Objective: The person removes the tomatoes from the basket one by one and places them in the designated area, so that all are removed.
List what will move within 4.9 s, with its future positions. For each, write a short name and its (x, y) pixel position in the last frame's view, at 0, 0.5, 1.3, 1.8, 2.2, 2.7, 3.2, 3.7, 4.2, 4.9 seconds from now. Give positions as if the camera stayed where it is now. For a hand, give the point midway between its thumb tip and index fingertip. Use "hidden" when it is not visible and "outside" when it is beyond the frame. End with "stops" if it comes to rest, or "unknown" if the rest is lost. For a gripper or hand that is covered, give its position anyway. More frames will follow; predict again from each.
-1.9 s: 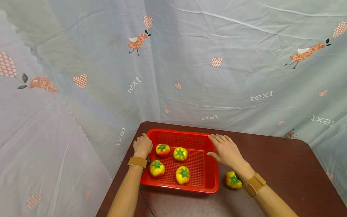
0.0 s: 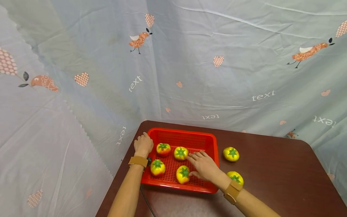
yellow-red tomato with green top: (183, 175) (183, 175) (183, 176) (183, 176) (182, 172) (187, 158) (195, 153) (198, 150) (205, 147) (217, 148)
right hand: (180, 164) (174, 168) (170, 175) (173, 175) (173, 170) (178, 156) (185, 151) (189, 148) (196, 146) (208, 146)

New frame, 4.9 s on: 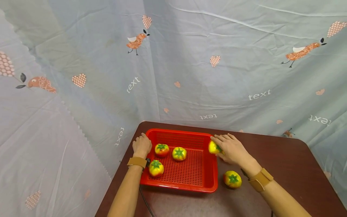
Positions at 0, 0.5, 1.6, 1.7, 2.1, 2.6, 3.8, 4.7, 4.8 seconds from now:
yellow-red tomato with green top: (215, 147) (221, 151) (231, 171) (231, 172) (233, 183) (232, 194) (233, 205) stops
right hand: (206, 145) (212, 149) (222, 170) (222, 172) (223, 181) (222, 191) (223, 202) stops

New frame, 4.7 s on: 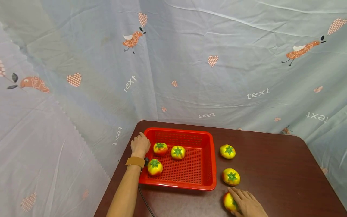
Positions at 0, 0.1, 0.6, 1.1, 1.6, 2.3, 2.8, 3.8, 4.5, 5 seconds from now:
right hand: (222, 198) (222, 199) (222, 198) (223, 198) (223, 195) (230, 174) (226, 164) (208, 140) (192, 136) (182, 141)

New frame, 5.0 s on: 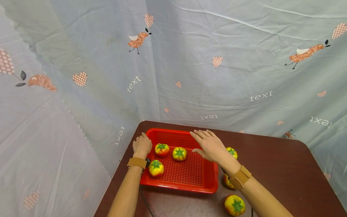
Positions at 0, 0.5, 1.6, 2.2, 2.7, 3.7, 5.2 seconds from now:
yellow tomato with green top: (179, 154) (179, 154) (179, 154) (179, 154) (179, 154) (183, 146) (210, 133)
right hand: (184, 141) (177, 145) (165, 153) (165, 153) (169, 153) (173, 144) (201, 132)

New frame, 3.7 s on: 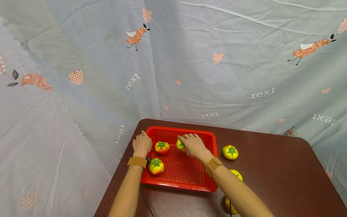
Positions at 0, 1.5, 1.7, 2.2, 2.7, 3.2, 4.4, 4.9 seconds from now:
yellow tomato with green top: (183, 144) (211, 131) (215, 130) (231, 128) (245, 136) (249, 149) (250, 157) (250, 157)
right hand: (173, 143) (202, 130) (206, 129) (222, 127) (236, 135) (239, 146) (240, 155) (240, 155)

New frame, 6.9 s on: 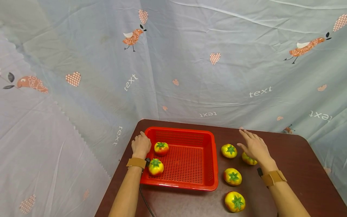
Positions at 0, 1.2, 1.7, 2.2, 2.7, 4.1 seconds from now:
right hand: (231, 137) (211, 129) (202, 128) (192, 128) (180, 132) (153, 151)

